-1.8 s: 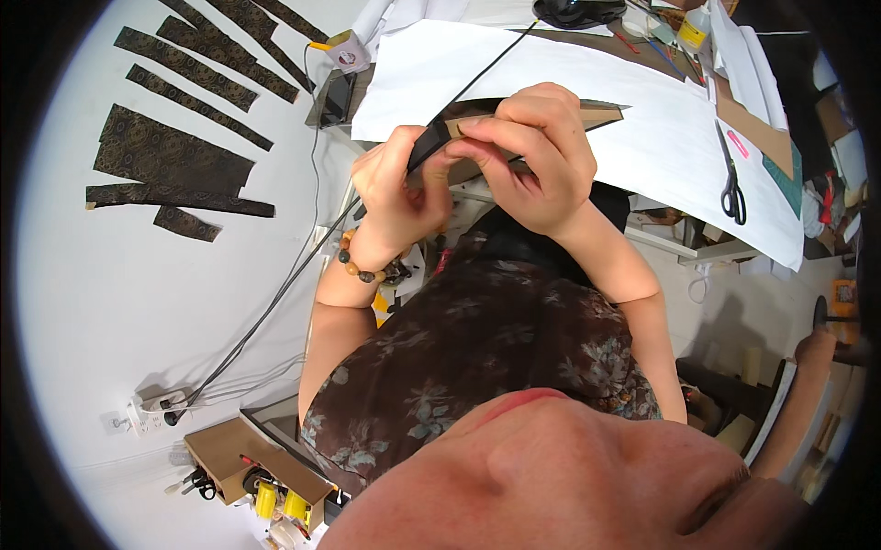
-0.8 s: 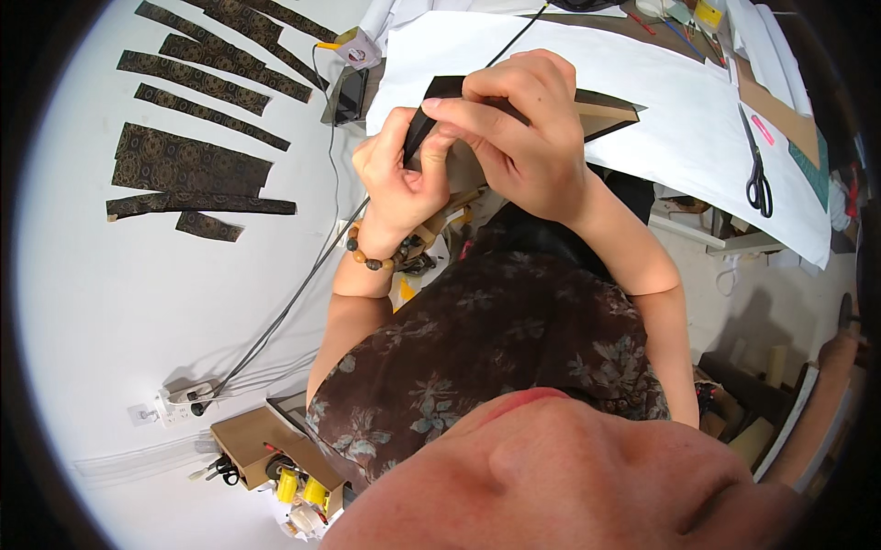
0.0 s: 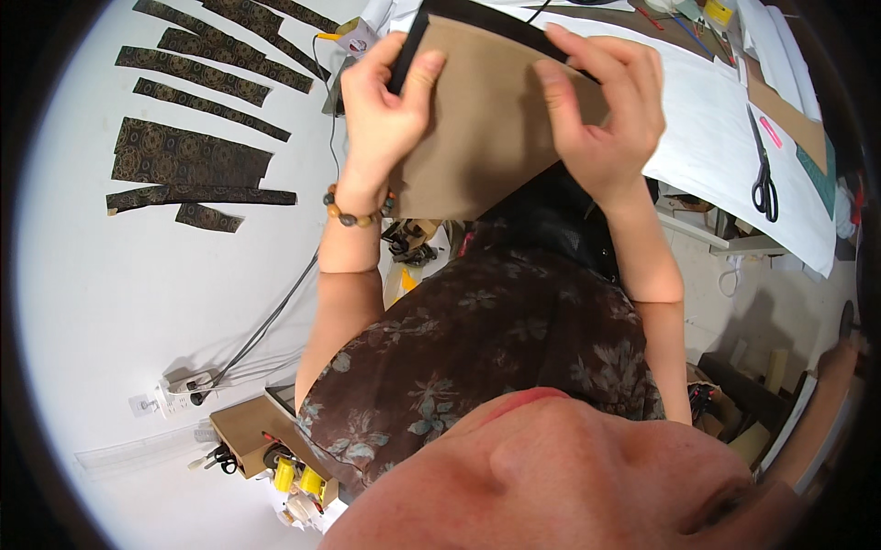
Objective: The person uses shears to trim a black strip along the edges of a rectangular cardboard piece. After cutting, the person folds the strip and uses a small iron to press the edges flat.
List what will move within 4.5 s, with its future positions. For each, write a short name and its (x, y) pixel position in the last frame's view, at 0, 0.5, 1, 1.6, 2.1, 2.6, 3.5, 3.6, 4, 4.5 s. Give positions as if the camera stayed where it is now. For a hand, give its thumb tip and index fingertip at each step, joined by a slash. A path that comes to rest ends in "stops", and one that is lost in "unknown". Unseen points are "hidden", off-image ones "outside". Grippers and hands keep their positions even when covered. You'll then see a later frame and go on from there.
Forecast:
black-covered cardboard panel: (485, 121) (497, 114) (516, 111) (568, 68) (544, 23) (507, 45) (493, 79) (494, 79) (464, 72) (474, 104)
left hand: (441, 54)/(436, 55) (472, 4)/outside (508, 11)/(510, 1) (566, 170)/(562, 141) (428, 50)/(439, 34) (366, 126)/(353, 99) (341, 154)/(311, 119) (339, 156)/(307, 120) (348, 146)/(313, 120) (439, 151)/(433, 136)
right hand: (544, 66)/(551, 38) outside (544, 4)/outside (645, 53)/(656, 39) (724, 128)/(716, 114) (699, 23)/(707, 4) (705, 71)/(702, 55) (704, 71)/(701, 55) (706, 53)/(693, 31) (493, 122)/(422, 129)

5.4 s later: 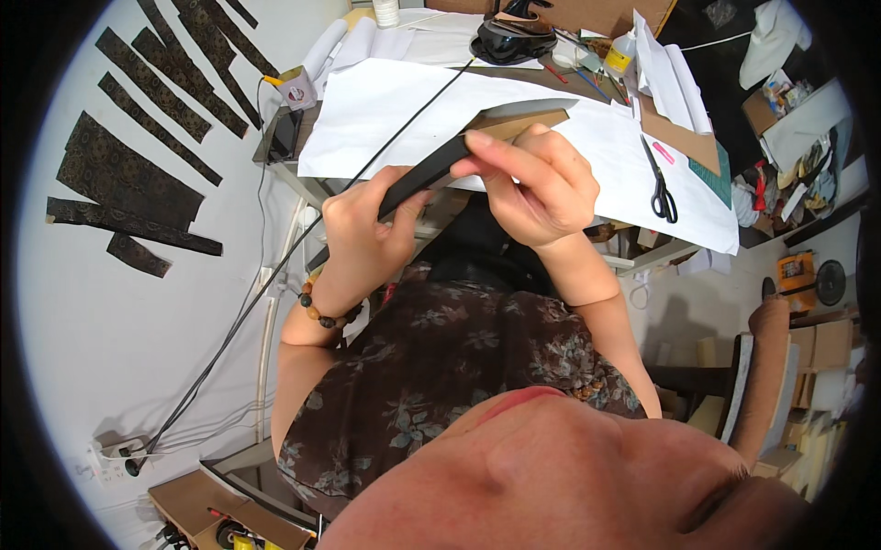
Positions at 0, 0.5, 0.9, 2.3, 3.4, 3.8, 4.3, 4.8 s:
black-covered cardboard panel: (461, 154) (592, 194) (585, 152) (550, 187) (555, 201) (566, 197) (559, 188) (555, 195)
black and copper iron: (519, 19) (519, 19) (519, 19) hidden (603, 302) (602, 319) (605, 288) (589, 300)
left hand: (421, 189)/(416, 178) (489, 185)/(541, 150) (553, 166)/(577, 169) (552, 202)/(574, 180) (603, 213)/(627, 201) (586, 219)/(621, 200) (529, 221)/(577, 241) (530, 220)/(572, 245)
right hand: (461, 153)/(473, 133) (687, 197)/(673, 181) (659, 190)/(673, 187) (708, 86)/(728, 94) (646, 288)/(632, 303) (645, 316)/(632, 328) (653, 281)/(642, 292) (631, 291)/(618, 302)

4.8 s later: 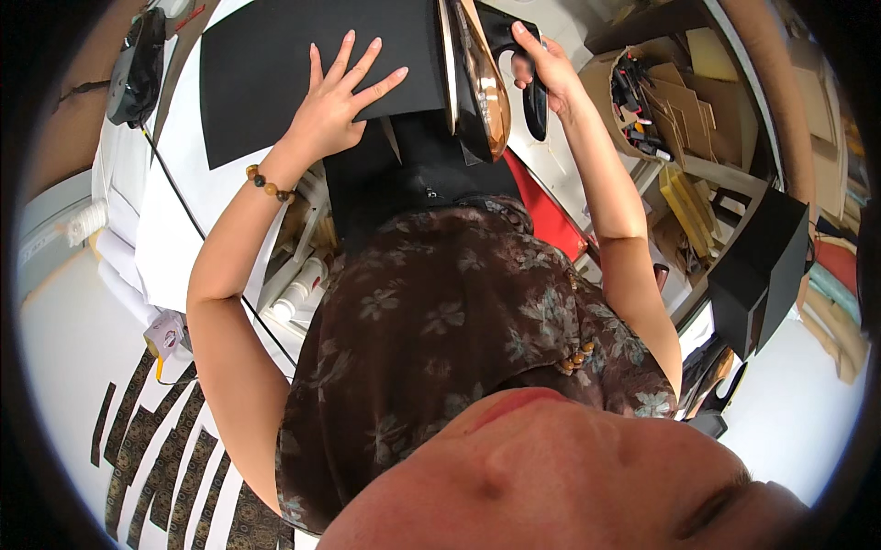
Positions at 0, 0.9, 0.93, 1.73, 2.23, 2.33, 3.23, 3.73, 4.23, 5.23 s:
black-covered cardboard panel: (328, 71) (332, 59) (331, 59) (323, 71) (325, 66) (335, 62) (335, 62) (328, 65) (321, 63) (141, 64)
black and copper iron: (489, 76) (484, 87) (483, 89) (485, 81) (492, 62) (492, 61) (486, 54) (492, 97) (566, 90) (576, 60)
left hand: (350, 109)/(406, 75) (341, 71)/(345, 22) (341, 70)/(344, 21) (339, 73)/(330, 22) (388, 7)/outside (403, 14)/outside (410, 32)/outside (379, 7)/outside (301, 112)/(323, 102) (76, 161)/(78, 157)
right hand: (513, 28)/(514, 46) (509, 35)/(509, 56) (509, 36)/(510, 57) (511, 29)/(511, 52) (538, 19)/(530, 39) (535, 18)/(529, 40) (520, 7)/(522, 28) (538, 56)/(532, 78) (620, 80)/(609, 95) (630, 56)/(622, 71)

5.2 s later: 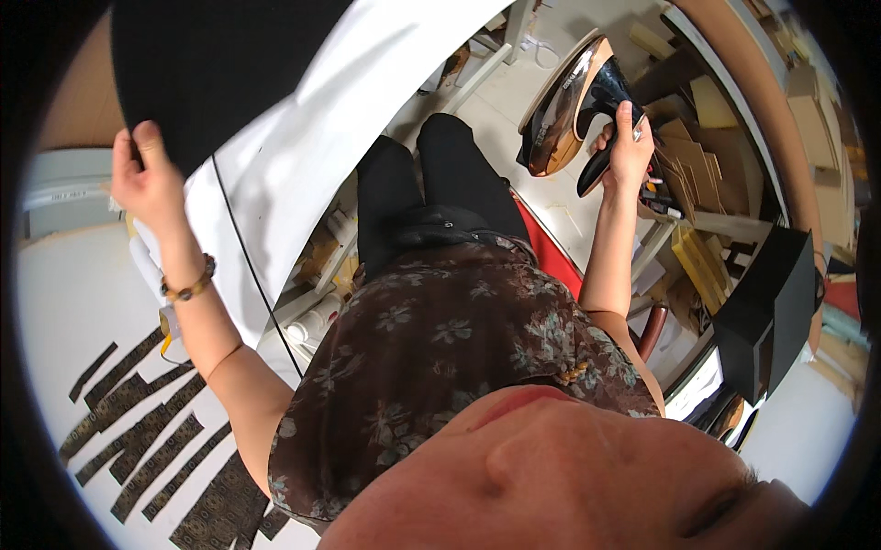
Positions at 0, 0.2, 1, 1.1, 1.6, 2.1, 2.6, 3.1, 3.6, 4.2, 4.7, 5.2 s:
black-covered cardboard panel: (220, 62) (294, 64) (333, 130) (327, 129) (326, 134) (296, 110) (336, 132) (345, 125) (349, 128) (330, 120) stops
black and copper iron: (578, 110) (562, 98) (569, 95) (567, 97) (568, 105) (589, 120) (550, 126) (494, 102) (491, 97) (497, 68) (465, 59) (450, 51)
left hand: (148, 119)/(149, 118) (204, 157)/(202, 127) (308, 199)/(309, 174) (316, 203)/(308, 176) (312, 179)/(320, 172) (174, 78)/(197, 86) (303, 56)/(280, 76) (379, 75)/(379, 39) (390, 78)/(384, 40) (360, 67)/(360, 32) (362, 68)/(363, 31) (355, 63)/(352, 25)
right hand: (624, 103)/(619, 119) (610, 87)/(607, 101) (620, 79)/(614, 95) (621, 81)/(615, 97) (618, 94)/(614, 108) (635, 117)/(633, 135) (600, 102)/(587, 118) (534, 62)/(519, 81) (521, 53)/(522, 76) (499, 32)/(515, 40) (453, 25)/(482, 16) (406, 17)/(433, 0)

